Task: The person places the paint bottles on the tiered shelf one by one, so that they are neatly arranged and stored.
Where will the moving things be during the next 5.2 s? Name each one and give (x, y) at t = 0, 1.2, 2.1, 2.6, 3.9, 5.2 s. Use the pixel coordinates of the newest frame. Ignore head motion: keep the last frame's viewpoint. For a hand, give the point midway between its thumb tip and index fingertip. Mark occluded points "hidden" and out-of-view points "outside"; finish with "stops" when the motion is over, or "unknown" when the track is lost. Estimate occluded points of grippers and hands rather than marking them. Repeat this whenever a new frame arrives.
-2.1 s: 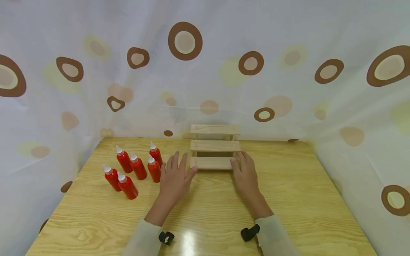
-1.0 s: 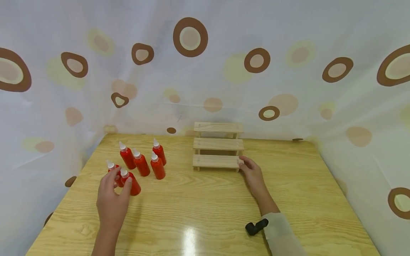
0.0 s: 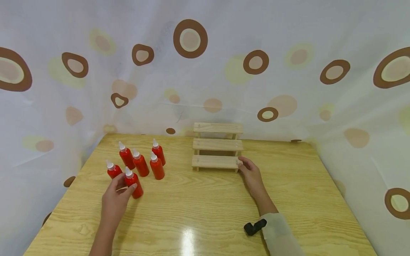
red paint bottle with white nozzle: (134, 184) (200, 146) (227, 121) (230, 119) stops
left hand: (139, 176) (205, 138) (231, 115) (235, 112) (213, 124) (123, 170)

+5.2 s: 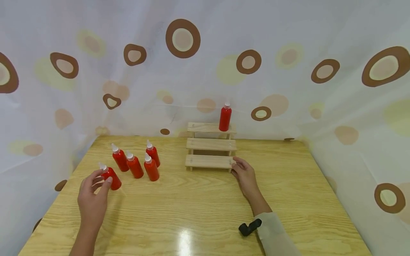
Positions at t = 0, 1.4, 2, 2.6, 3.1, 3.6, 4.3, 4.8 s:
red paint bottle with white nozzle: (111, 178) (112, 172) (139, 155) (174, 141) (191, 130) (201, 120) (202, 117) (202, 117)
left hand: (117, 172) (116, 163) (144, 147) (179, 132) (197, 122) (207, 113) (208, 109) (198, 121)

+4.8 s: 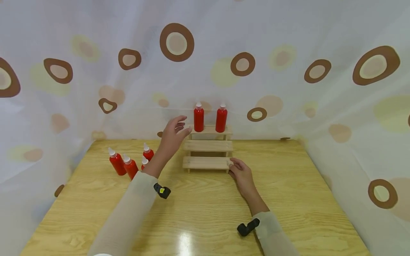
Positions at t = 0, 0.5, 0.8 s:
left hand: (194, 123) (175, 148) (157, 162)

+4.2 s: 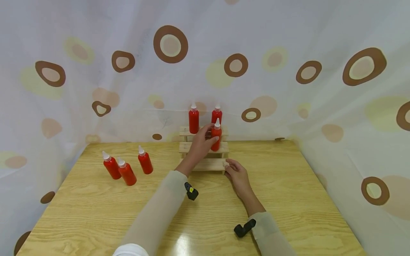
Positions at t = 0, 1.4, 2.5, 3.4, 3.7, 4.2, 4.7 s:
red paint bottle with white nozzle: (127, 174) (127, 174) (126, 173) (135, 168) (147, 163) (172, 154) (188, 144)
left hand: (221, 131) (170, 152) (132, 163) (139, 158) (151, 153) (176, 143) (193, 134)

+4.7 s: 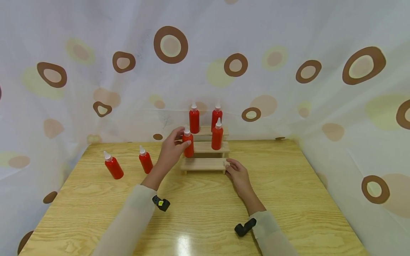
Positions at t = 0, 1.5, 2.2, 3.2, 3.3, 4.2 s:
red paint bottle with white nozzle: (188, 144) (193, 137) stops
red paint bottle with white nozzle: (145, 161) (145, 161) (145, 161) (146, 161) (146, 161) (183, 158)
left hand: (194, 134) (191, 132) (153, 155) (151, 154) (151, 153) (188, 148)

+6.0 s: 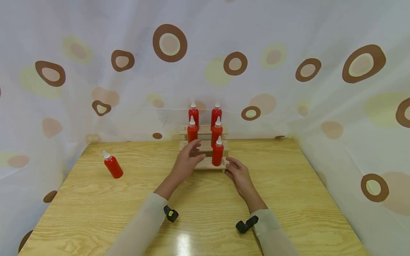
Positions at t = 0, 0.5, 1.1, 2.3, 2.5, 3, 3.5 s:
red paint bottle with white nozzle: (113, 166) (113, 166) (113, 166) (114, 166) (123, 165) (152, 159) (181, 156)
left hand: (208, 147) (169, 152) (126, 158) (120, 156) (127, 155) (157, 150) (186, 147)

